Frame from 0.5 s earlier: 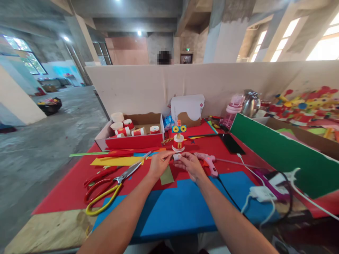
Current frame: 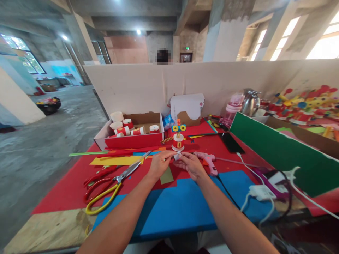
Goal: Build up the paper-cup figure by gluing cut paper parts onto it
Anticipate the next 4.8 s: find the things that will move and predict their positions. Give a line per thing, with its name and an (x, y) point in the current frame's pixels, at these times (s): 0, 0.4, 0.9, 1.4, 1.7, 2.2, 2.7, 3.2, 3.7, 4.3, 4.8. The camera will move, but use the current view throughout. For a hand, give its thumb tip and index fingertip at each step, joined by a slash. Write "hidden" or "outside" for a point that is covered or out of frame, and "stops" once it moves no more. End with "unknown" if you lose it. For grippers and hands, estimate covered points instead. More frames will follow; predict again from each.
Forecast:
left hand: (171, 155)/(178, 153) (171, 156)/(180, 155) (170, 154)/(176, 149) (177, 152)/(175, 156) stops

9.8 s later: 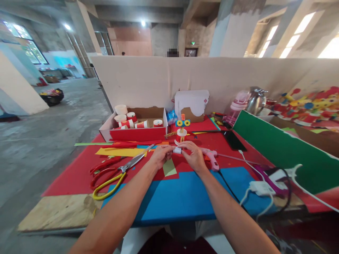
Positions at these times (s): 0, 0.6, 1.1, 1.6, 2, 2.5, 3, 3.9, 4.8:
small white paper roll: (177, 150) (179, 148) (178, 150) (179, 150) (179, 150) (180, 147) (177, 151) (180, 146) (188, 143)
left hand: (177, 146)/(172, 151) (183, 149)/(180, 146) (183, 150)/(181, 147) (181, 146)/(179, 148) (183, 148)/(179, 148) (176, 141)/(175, 145) (177, 144)/(172, 152) (178, 147)/(178, 149) (104, 182)/(116, 167)
right hand: (181, 150)/(177, 148) (183, 147)/(180, 145) (183, 148)/(179, 148) (183, 148)/(178, 148) (183, 148)/(178, 149) (186, 147)/(181, 145) (181, 149)/(175, 147) (180, 147)/(181, 146) (185, 143)/(188, 141)

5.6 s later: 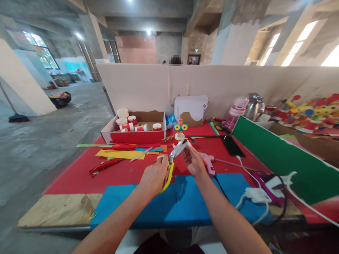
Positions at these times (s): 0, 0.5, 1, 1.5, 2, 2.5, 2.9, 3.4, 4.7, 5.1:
small white paper roll: (189, 145) (188, 146) (187, 146) (186, 146) (184, 146) (184, 147) (184, 147) (183, 146) (185, 148) (181, 149)
scissors with red and yellow handles: (169, 162) (172, 160) (171, 160) (170, 163) (166, 164) (167, 164) (167, 165) (167, 169) (108, 179) (106, 178)
left hand: (166, 169)/(167, 157) (168, 167)/(169, 156) (166, 168)/(169, 159) (167, 171)/(169, 165) (162, 172)/(165, 162) (164, 171)/(165, 163) (165, 172)/(166, 167) (165, 179)/(168, 172) (115, 172)/(120, 165) (170, 144)/(173, 143)
right hand: (186, 146)/(189, 145) (185, 147)/(188, 145) (184, 147)/(186, 146) (182, 147)/(184, 144) (184, 147)/(184, 146) (183, 148)/(181, 146) (183, 148)/(181, 145) (181, 148)/(180, 145) (188, 141)/(186, 147) (179, 149)/(180, 146)

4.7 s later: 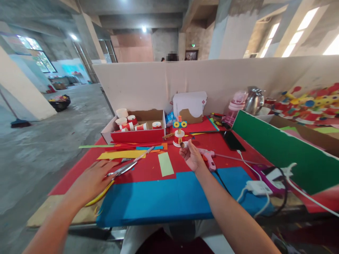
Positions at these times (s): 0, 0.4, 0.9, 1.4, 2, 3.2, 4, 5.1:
small white paper roll: (185, 145) (181, 146) (178, 150) (176, 144) stops
left hand: (117, 171)/(122, 164) (170, 142)/(173, 141) (176, 151)/(176, 152) (175, 147)/(175, 150) (176, 149)/(173, 151) (176, 147)/(171, 150) (176, 146)/(172, 150) (172, 143)/(170, 147)
right hand: (188, 138)/(186, 144) (179, 146)/(181, 143) (174, 152)/(175, 147) (177, 148)/(178, 147) (176, 150)/(179, 151) (175, 150)/(175, 152) (175, 150)/(175, 154) (176, 148)/(174, 149)

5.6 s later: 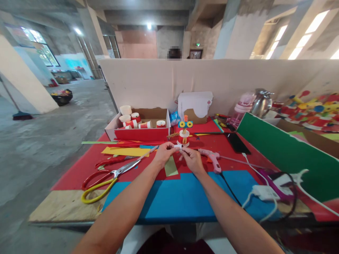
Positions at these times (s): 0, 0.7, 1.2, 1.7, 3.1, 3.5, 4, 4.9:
left hand: (181, 148)/(174, 150) (178, 147)/(180, 148) (179, 148)/(179, 153) (173, 144)/(174, 148) (179, 144)/(177, 149) (180, 146)/(178, 149) (175, 146)/(174, 150) (180, 149)/(180, 151)
right hand: (180, 149)/(177, 155) (182, 149)/(179, 154) (181, 150)/(182, 158) (185, 145)/(183, 147) (181, 148)/(181, 150) (182, 148)/(182, 152) stops

